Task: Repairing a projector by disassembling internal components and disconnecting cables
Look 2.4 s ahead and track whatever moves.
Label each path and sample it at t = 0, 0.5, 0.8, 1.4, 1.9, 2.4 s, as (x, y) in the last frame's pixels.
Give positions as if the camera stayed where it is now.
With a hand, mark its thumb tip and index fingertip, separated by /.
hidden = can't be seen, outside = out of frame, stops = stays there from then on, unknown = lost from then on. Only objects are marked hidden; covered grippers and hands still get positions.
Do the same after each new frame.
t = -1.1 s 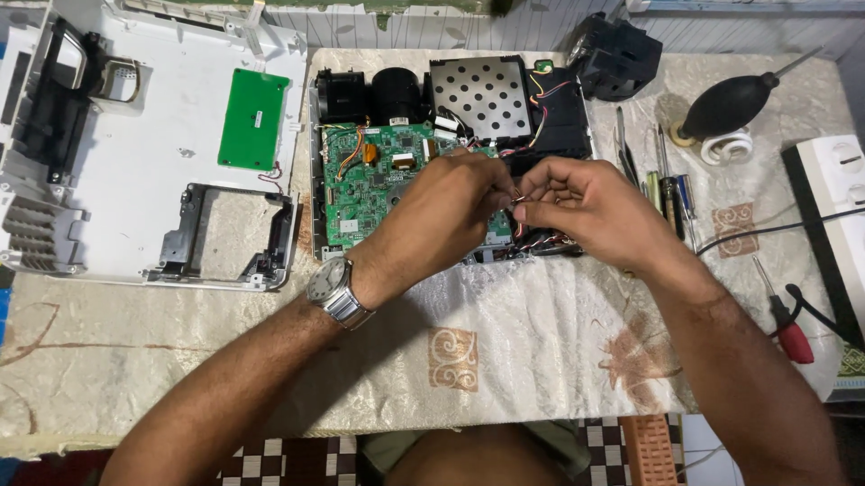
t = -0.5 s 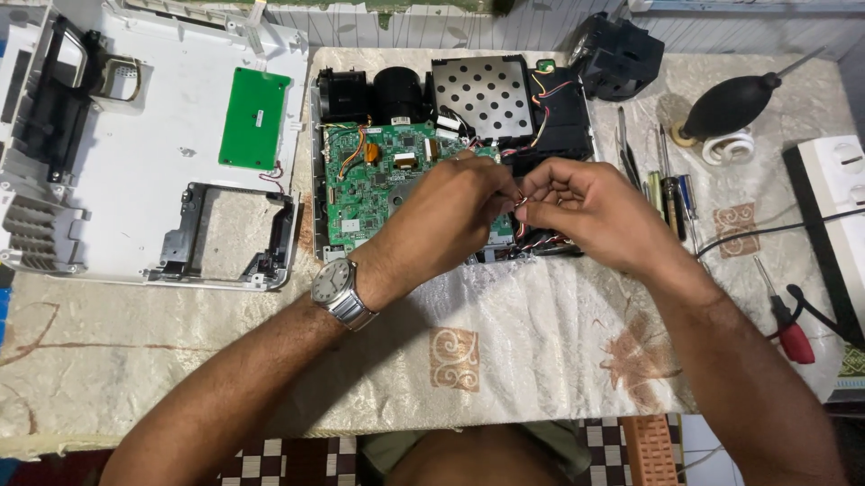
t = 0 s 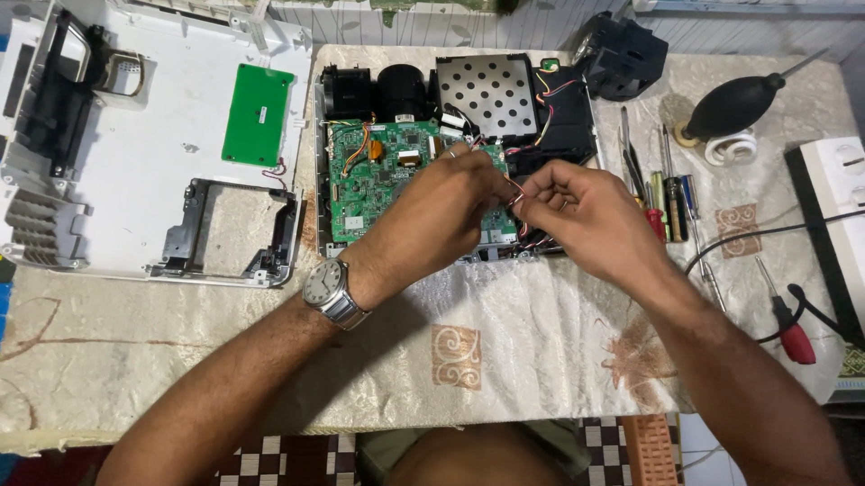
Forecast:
thin red and white wire bundle with connector: (516, 197) (513, 188) (489, 190) stops
left hand: (489, 205)/(512, 204) (469, 213)/(485, 221) (354, 125)/(361, 108) (323, 133)/(328, 125) (334, 132)/(340, 125) (342, 136)/(345, 127)
right hand: (524, 212)/(523, 204) (521, 211)/(519, 205) (533, 187)/(533, 178) (475, 177)/(483, 169) (459, 178)/(483, 165) (493, 143)/(500, 160)

